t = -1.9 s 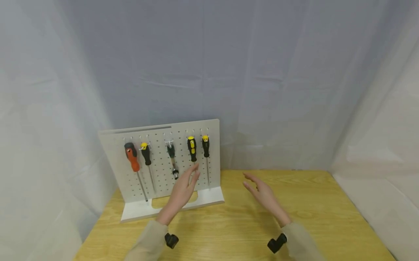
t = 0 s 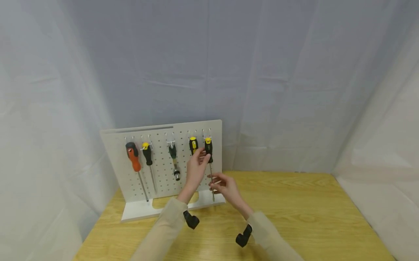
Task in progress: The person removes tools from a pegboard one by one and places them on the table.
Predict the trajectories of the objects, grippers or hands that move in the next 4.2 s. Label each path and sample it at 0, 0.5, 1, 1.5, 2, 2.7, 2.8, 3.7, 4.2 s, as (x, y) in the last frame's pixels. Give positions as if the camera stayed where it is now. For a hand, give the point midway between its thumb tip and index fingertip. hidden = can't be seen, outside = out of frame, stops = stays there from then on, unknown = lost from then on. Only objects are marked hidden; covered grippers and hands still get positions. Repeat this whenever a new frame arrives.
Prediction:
long black screwdriver with yellow cap: (210, 164) (210, 166) (225, 165) (242, 172) (250, 179) (259, 188) (261, 191) (285, 207) (296, 219)
left hand: (203, 150) (203, 150) (219, 148) (234, 155) (242, 162) (249, 170) (251, 172) (273, 187) (282, 198)
right hand: (204, 178) (204, 181) (218, 181) (235, 187) (243, 194) (252, 203) (254, 205) (278, 219) (291, 230)

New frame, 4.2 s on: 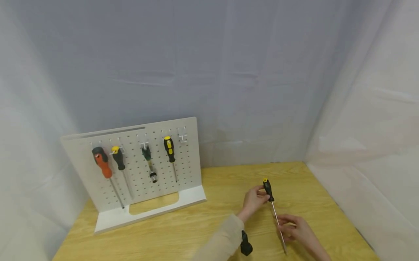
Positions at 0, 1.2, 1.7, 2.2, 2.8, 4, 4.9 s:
long black screwdriver with yellow cap: (274, 207) (279, 219) stops
left hand: (260, 189) (264, 201) (263, 201) (258, 197) (242, 189) (205, 178) (169, 158)
right hand: (269, 219) (275, 229) (274, 228) (276, 220) (259, 204) (221, 200) (197, 192)

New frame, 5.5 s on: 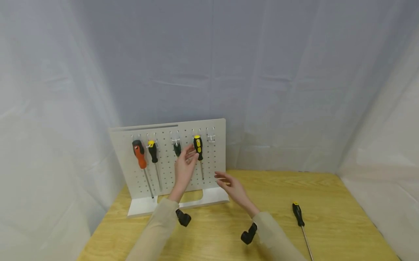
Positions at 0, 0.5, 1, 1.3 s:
right hand: (211, 175) (203, 168) (199, 169) (199, 171)

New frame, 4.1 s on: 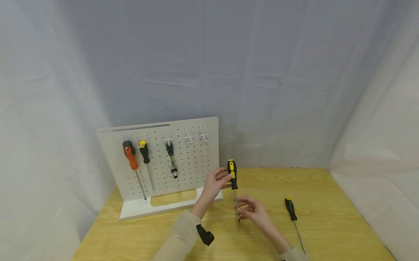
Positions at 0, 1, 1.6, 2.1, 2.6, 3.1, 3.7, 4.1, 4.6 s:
screwdriver with black and yellow patterned handle: (234, 188) (261, 206) (271, 216) (274, 222) stops
left hand: (225, 170) (253, 188) (262, 198) (265, 208) (265, 206) (266, 207) (264, 207) (260, 204) (257, 202)
right hand: (230, 202) (254, 217) (265, 227) (268, 232) (269, 234) (270, 233) (270, 234) (269, 229) (269, 225)

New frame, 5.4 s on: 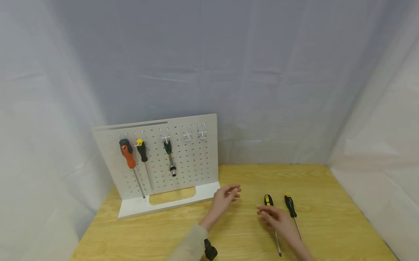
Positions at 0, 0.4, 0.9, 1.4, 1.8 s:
left hand: (232, 185) (212, 180) (184, 168) (168, 164) (158, 153)
right hand: (252, 207) (235, 199) (216, 190) (201, 184) (190, 174)

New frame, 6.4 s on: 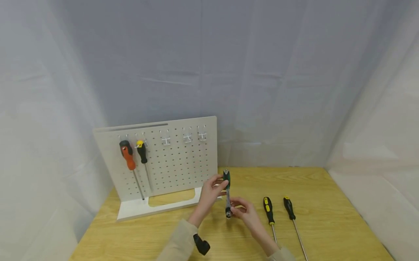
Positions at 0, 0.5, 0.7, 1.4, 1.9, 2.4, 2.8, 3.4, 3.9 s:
ratchet wrench with green handle: (228, 194) (235, 203) (239, 206) (247, 213) (250, 217) (252, 220) stops
left hand: (221, 177) (229, 185) (233, 188) (240, 195) (242, 197) (243, 201) stops
right hand: (223, 201) (231, 211) (234, 214) (242, 221) (245, 225) (247, 226) (248, 226) (248, 226) (250, 223)

